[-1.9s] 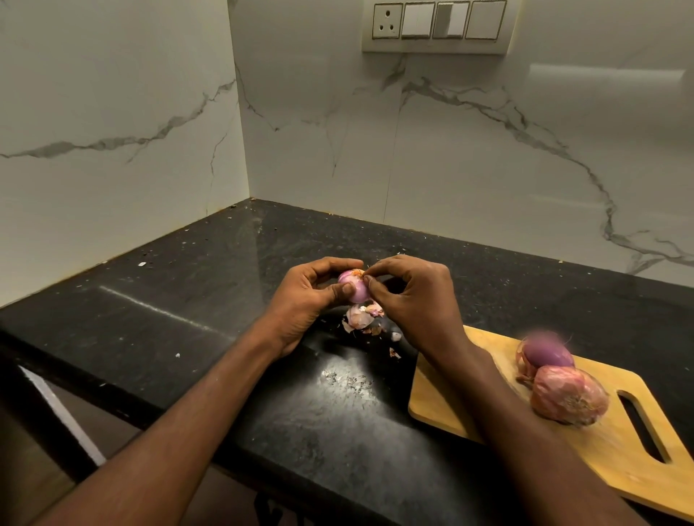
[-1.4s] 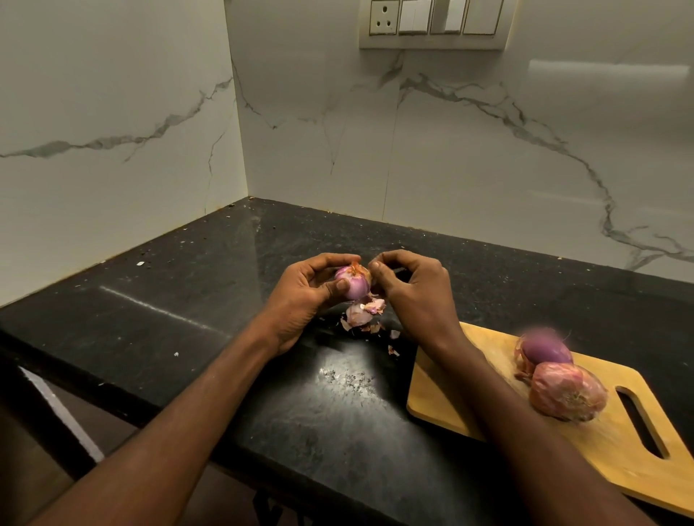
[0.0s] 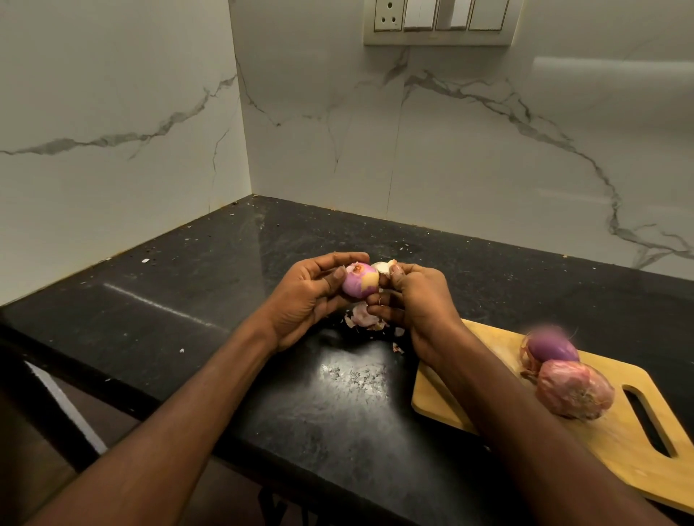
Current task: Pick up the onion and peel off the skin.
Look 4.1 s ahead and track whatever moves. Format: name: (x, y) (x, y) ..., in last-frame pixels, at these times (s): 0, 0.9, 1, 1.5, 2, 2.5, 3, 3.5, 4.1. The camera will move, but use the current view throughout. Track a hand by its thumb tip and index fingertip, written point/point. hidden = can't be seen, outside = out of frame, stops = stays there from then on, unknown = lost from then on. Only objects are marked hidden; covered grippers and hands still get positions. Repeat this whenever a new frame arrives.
left hand: (348, 275)/(363, 263) (360, 297)/(353, 269) (360, 299)/(354, 269) (356, 288)/(352, 267) (355, 285)/(351, 264) (353, 284)/(357, 259) (355, 286)/(354, 261) (363, 302)/(359, 270) (353, 284)/(357, 258)
right hand: (394, 273)/(379, 275) (355, 285)/(364, 258) (354, 288)/(364, 258) (354, 283)/(364, 255) (364, 273)/(363, 250) (368, 270)/(371, 260) (378, 275)/(370, 263) (368, 280)/(370, 270) (363, 273)/(363, 255)

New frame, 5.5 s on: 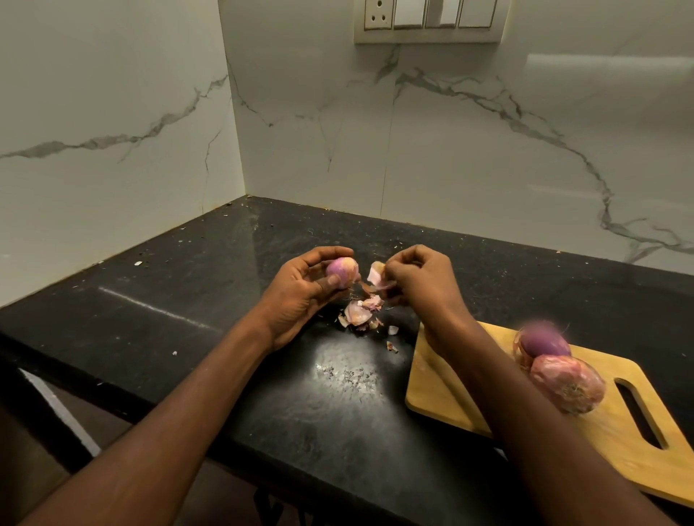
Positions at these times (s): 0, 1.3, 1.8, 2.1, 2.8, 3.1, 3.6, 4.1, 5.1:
small purple onion: (343, 272) (350, 285) (350, 280) (349, 283) (347, 279) (349, 275) (349, 277) (336, 266) (333, 271)
left hand: (339, 284)/(348, 259) (354, 309)/(357, 268) (352, 304)/(353, 264) (354, 307)/(356, 267) (353, 292)/(352, 262) (352, 289)/(351, 261) (349, 288)/(351, 265) (336, 266)/(337, 257) (356, 294)/(346, 252)
right hand: (388, 270)/(385, 269) (351, 286)/(363, 281) (353, 281)/(361, 266) (362, 283)/(361, 273) (365, 276)/(362, 264) (358, 287)/(362, 264) (359, 289)/(362, 267) (349, 290)/(356, 276) (349, 267)/(351, 259)

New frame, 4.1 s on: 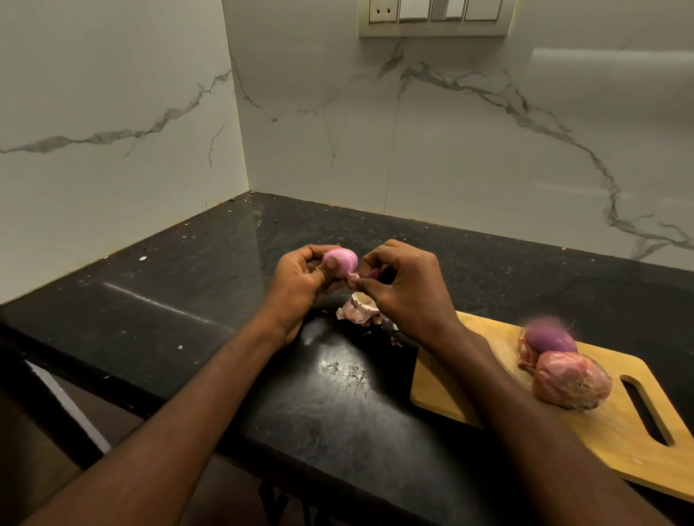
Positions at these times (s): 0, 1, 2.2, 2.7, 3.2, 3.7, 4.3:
small purple onion: (340, 261) (338, 267) (357, 270) stops
left hand: (341, 262)/(342, 253) (361, 290)/(351, 247) (349, 275)/(357, 253) (351, 281)/(362, 257) (351, 277)/(361, 256) (352, 272)/(363, 252) (349, 269)/(362, 257)
right hand: (353, 286)/(360, 272) (354, 263)/(356, 254) (351, 288)/(369, 262) (354, 291)/(370, 274) (352, 286)/(365, 271) (362, 273)/(367, 256) (354, 285)/(366, 266)

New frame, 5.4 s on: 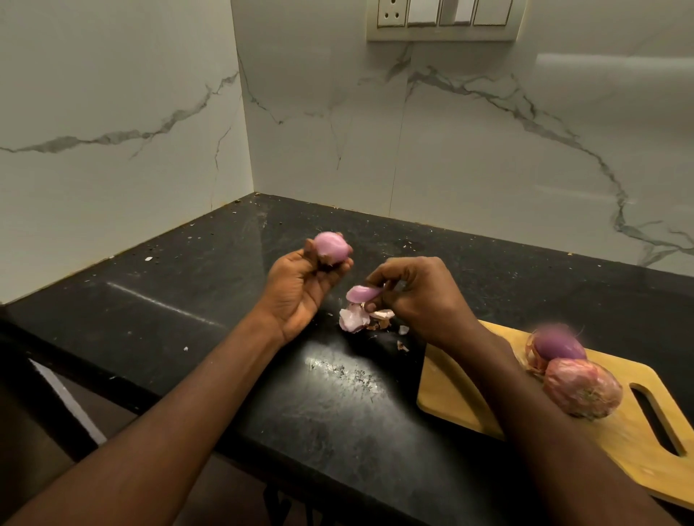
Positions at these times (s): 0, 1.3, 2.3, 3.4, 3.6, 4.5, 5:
small purple onion: (331, 247) (358, 268) (358, 274) (356, 268) (355, 265) (353, 262) (359, 266)
left hand: (319, 246)/(341, 246) (341, 259)/(357, 268) (359, 269)/(360, 264) (357, 270)/(355, 254) (357, 269)/(350, 253) (352, 263)/(350, 250) (368, 280)/(352, 257)
right hand: (368, 300)/(366, 285) (367, 281)/(361, 271) (380, 279)/(368, 270) (386, 281)/(367, 265) (381, 271)/(372, 261) (382, 260)/(375, 257) (376, 280)/(369, 277)

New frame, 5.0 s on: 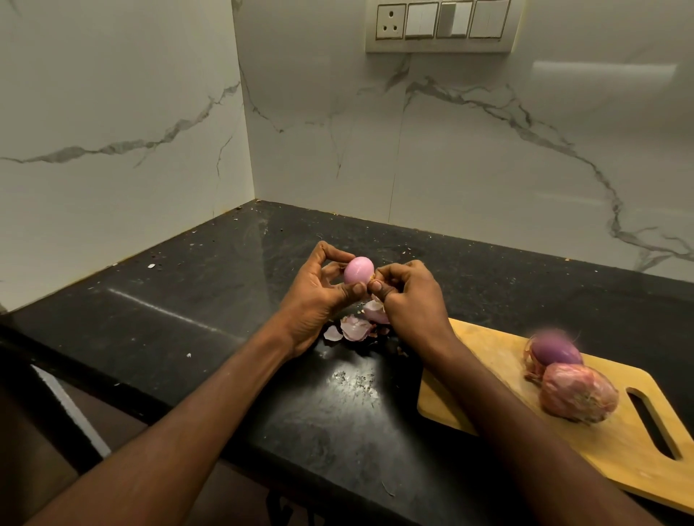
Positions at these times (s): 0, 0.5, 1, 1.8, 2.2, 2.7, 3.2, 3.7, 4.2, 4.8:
small purple onion: (359, 272) (359, 269) (361, 278) (361, 279) (350, 274) (361, 277) (368, 288) (345, 269) (356, 273) (361, 280)
left hand: (369, 286)/(352, 264) (352, 270)/(361, 254) (360, 280)/(366, 261) (361, 281)/(361, 261) (346, 274)/(346, 256) (357, 274)/(362, 257) (370, 290)/(373, 269) (346, 267)/(352, 258) (347, 262)/(362, 263) (357, 271)/(368, 270)
right hand: (376, 287)/(369, 283) (384, 269)/(376, 261) (376, 274)/(374, 264) (379, 280)/(372, 286) (392, 273)/(378, 270) (386, 270)/(379, 269) (388, 281)/(373, 275) (407, 259)/(390, 266) (366, 283)/(369, 262) (388, 293)/(369, 281)

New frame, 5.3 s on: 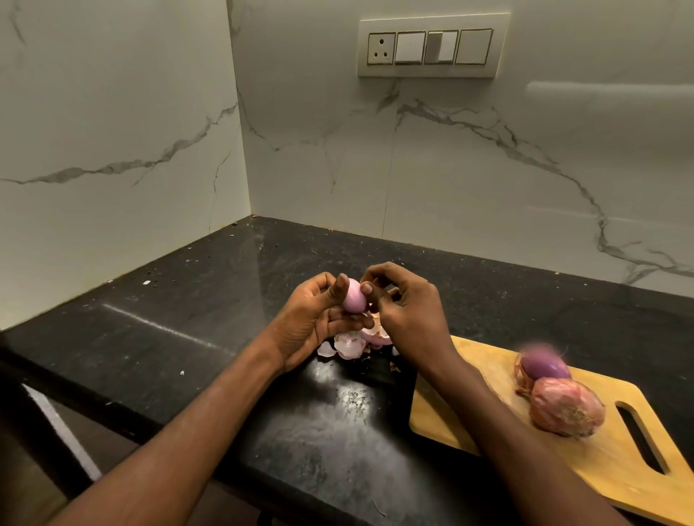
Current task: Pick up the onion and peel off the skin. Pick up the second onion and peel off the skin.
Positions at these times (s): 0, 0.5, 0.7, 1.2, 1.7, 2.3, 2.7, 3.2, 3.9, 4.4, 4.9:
small purple onion: (354, 296) (350, 297) (346, 292) (353, 297) (354, 298) (353, 297) (342, 284) (383, 318) (493, 400) (502, 405) (502, 405)
large onion with papery reddish skin: (567, 407) (567, 407) (567, 407) (567, 407) (567, 407) (567, 407) (567, 407) (567, 407) (567, 406) (572, 377) (366, 306)
left hand: (352, 275)/(357, 287) (347, 274)/(357, 277) (339, 267)/(356, 279) (349, 289)/(353, 274) (351, 294)/(354, 274) (366, 322)/(358, 283) (347, 290)/(344, 268) (422, 346)/(416, 305) (537, 437)/(507, 360) (516, 374)/(491, 340) (339, 272)/(367, 287)
right hand: (368, 287)/(364, 282) (371, 297)/(360, 295) (382, 284)/(366, 286) (369, 303)/(366, 294) (370, 307)/(365, 295) (383, 300)/(371, 296) (389, 281)/(375, 286) (467, 316)/(449, 303) (551, 423)/(582, 384) (565, 403)/(574, 354) (385, 327)/(364, 288)

